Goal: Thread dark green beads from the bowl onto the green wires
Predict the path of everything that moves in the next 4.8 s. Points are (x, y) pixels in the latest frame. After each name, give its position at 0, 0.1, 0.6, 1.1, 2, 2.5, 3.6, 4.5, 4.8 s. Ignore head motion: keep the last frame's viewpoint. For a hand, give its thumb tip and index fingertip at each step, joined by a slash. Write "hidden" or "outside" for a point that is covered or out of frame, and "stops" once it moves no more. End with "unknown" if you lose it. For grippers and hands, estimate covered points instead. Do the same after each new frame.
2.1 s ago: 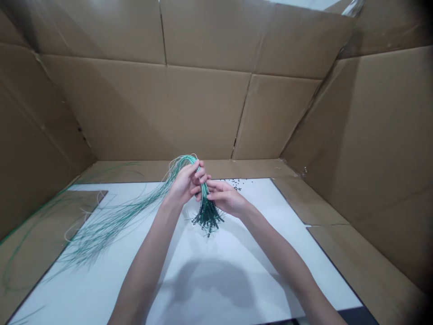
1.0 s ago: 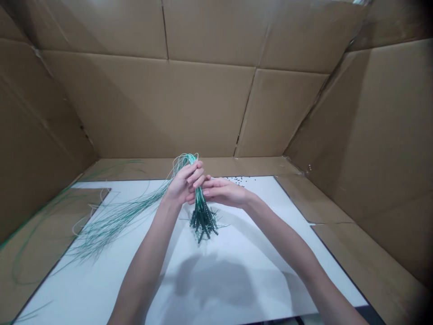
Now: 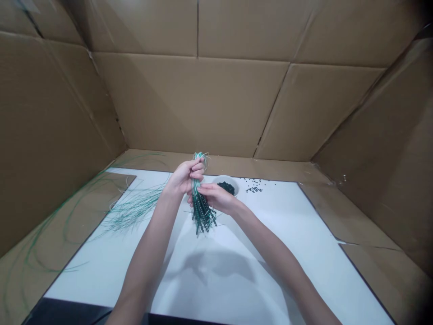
bundle of beaded green wires: (196, 191) (196, 191) (195, 190) (198, 189) (192, 195) (192, 193) (199, 191) (208, 184) (208, 184)
left hand: (201, 160)/(202, 160) (199, 159)/(200, 160) (200, 156)/(202, 159) (202, 157)/(204, 158) (197, 157)/(198, 158) (193, 157)/(196, 160) (199, 153)/(196, 158) (202, 150)/(203, 153) (199, 150)/(201, 152)
right hand: (197, 189)/(192, 195) (197, 191)/(191, 194) (196, 189)/(191, 197) (196, 193)/(192, 196) (195, 196)/(185, 206) (193, 197)/(187, 202) (192, 199)/(192, 203) (207, 191)/(203, 194) (204, 193)/(201, 195)

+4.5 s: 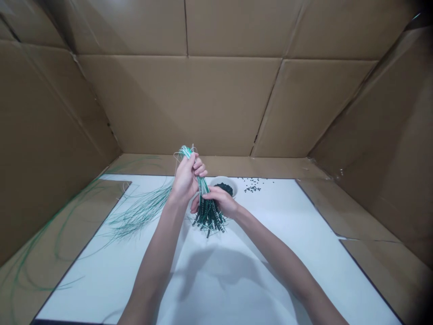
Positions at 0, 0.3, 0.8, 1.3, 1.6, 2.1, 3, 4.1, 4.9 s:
bundle of beaded green wires: (204, 189) (204, 189) (204, 189) (207, 186) (207, 188) (207, 190) (201, 190) (187, 185) (188, 216)
left hand: (196, 154)/(197, 157) (193, 154)/(195, 156) (195, 155)/(197, 156) (196, 154)/(201, 154) (196, 153)/(198, 159) (197, 151)/(197, 158) (194, 152)/(193, 153) (196, 187)/(188, 202) (191, 228)/(187, 246)
right hand: (203, 197)/(199, 199) (200, 199)/(198, 201) (198, 199)/(199, 203) (211, 202)/(208, 217) (200, 198)/(196, 200) (202, 206)/(194, 201) (198, 202)/(194, 195) (178, 158)/(178, 161) (182, 150)/(184, 153)

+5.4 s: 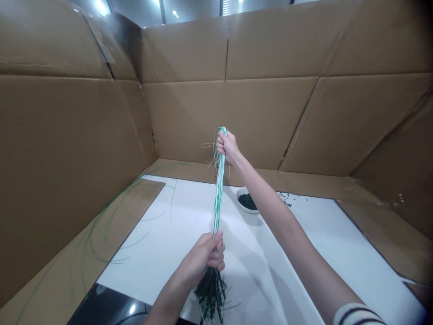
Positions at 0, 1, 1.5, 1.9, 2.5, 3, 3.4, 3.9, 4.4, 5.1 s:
bundle of beaded green wires: (217, 217) (268, 228) (256, 228) (245, 202) (252, 233) (236, 203) (255, 213) (267, 209) (261, 203) (277, 208)
left hand: (224, 230)/(218, 249) (271, 248)/(249, 252) (252, 248)/(240, 254) (253, 213)/(242, 216) (269, 208)/(264, 211) (234, 186)/(231, 186) (247, 190)/(240, 187) unknown
right hand: (219, 132)/(222, 136) (407, 162)/(429, 163) (411, 168)/(395, 171) (383, 204)/(378, 204) (271, 209)/(258, 188) (313, 201)/(309, 204) (297, 245)/(291, 206) (277, 206)/(276, 186) (284, 201)/(279, 189) (287, 221)/(301, 201)

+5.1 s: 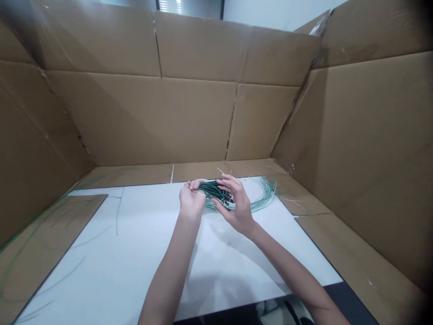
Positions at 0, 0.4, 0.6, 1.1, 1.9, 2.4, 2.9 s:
bundle of beaded green wires: (211, 191) (212, 185) (211, 185) (211, 187) (216, 190) (218, 189) (212, 181)
right hand: (216, 199)/(221, 181) (221, 188)/(218, 184) (221, 187)/(218, 190) (217, 194)/(209, 190) (251, 244)/(252, 241) (230, 221)/(234, 217) (216, 201)/(203, 199)

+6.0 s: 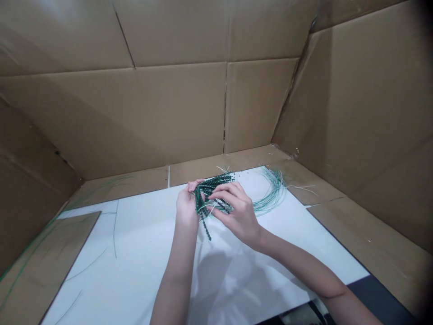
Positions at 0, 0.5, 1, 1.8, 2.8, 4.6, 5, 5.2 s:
right hand: (209, 203)/(210, 201) (221, 200)/(218, 189) (225, 200)/(220, 197) (221, 210)/(221, 209) (226, 204)/(216, 208) (227, 196)/(224, 186) (229, 195)/(225, 190) (230, 194)/(227, 189)

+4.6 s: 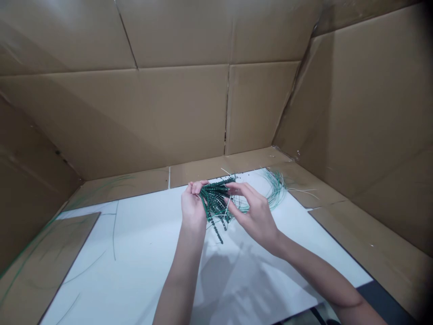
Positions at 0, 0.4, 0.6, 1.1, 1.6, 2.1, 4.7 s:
bundle of beaded green wires: (215, 196) (217, 197) (216, 196) (217, 197) (215, 197) (216, 195) (156, 241)
left hand: (196, 184)/(191, 189) (196, 184)/(191, 189) (195, 183)/(191, 189) (194, 182)/(192, 189) (194, 183)/(191, 191) (194, 183)/(191, 189) (79, 262)/(100, 256)
right hand: (230, 198)/(226, 189) (231, 197)/(227, 193) (233, 196)/(230, 192) (231, 200)/(227, 195) (231, 204)/(224, 202) (225, 220)/(213, 214) (291, 221)/(288, 217)

